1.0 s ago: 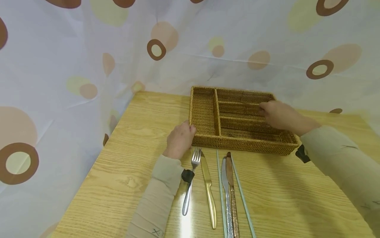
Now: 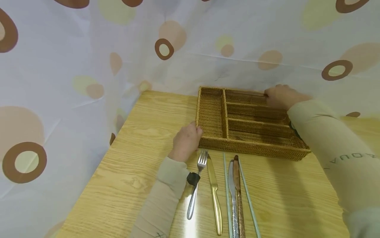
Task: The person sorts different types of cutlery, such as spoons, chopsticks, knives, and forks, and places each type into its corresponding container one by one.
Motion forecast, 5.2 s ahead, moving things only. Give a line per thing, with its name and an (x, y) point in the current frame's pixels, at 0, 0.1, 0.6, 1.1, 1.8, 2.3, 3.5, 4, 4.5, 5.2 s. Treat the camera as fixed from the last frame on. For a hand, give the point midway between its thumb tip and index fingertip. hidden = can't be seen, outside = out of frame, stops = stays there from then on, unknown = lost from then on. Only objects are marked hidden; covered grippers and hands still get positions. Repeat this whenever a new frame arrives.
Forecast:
brown wooden knife: (264, 95) (260, 97) (253, 99) hidden hidden hidden hidden hidden hidden hidden
right hand: (266, 99) (263, 98) (255, 99) (251, 104) (253, 106) (255, 108) (266, 138) (257, 196) (249, 203) (252, 205)

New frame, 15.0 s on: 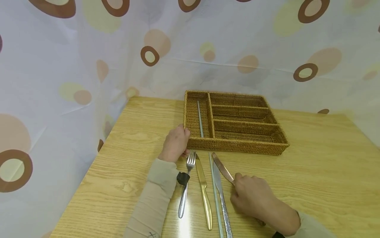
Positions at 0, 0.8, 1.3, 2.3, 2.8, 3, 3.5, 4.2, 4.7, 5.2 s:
copper table knife: (237, 187) (242, 189) (259, 187) (258, 112) (250, 102) (247, 100) (245, 101) hidden hidden hidden
right hand: (241, 188) (243, 188) (257, 185) (258, 117) (250, 106) (249, 103) (244, 103) (236, 104) (234, 102) (231, 105)

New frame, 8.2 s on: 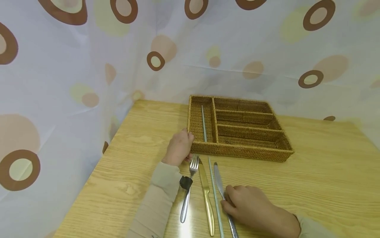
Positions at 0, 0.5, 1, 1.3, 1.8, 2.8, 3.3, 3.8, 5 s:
silver table knife: (224, 199) (231, 197) (236, 197) (239, 196) (240, 193) (256, 170) (263, 133) (261, 110) (247, 106)
right hand: (230, 198) (236, 197) (239, 196) (242, 195) (244, 196) (257, 170) (261, 133) (260, 111) (247, 106)

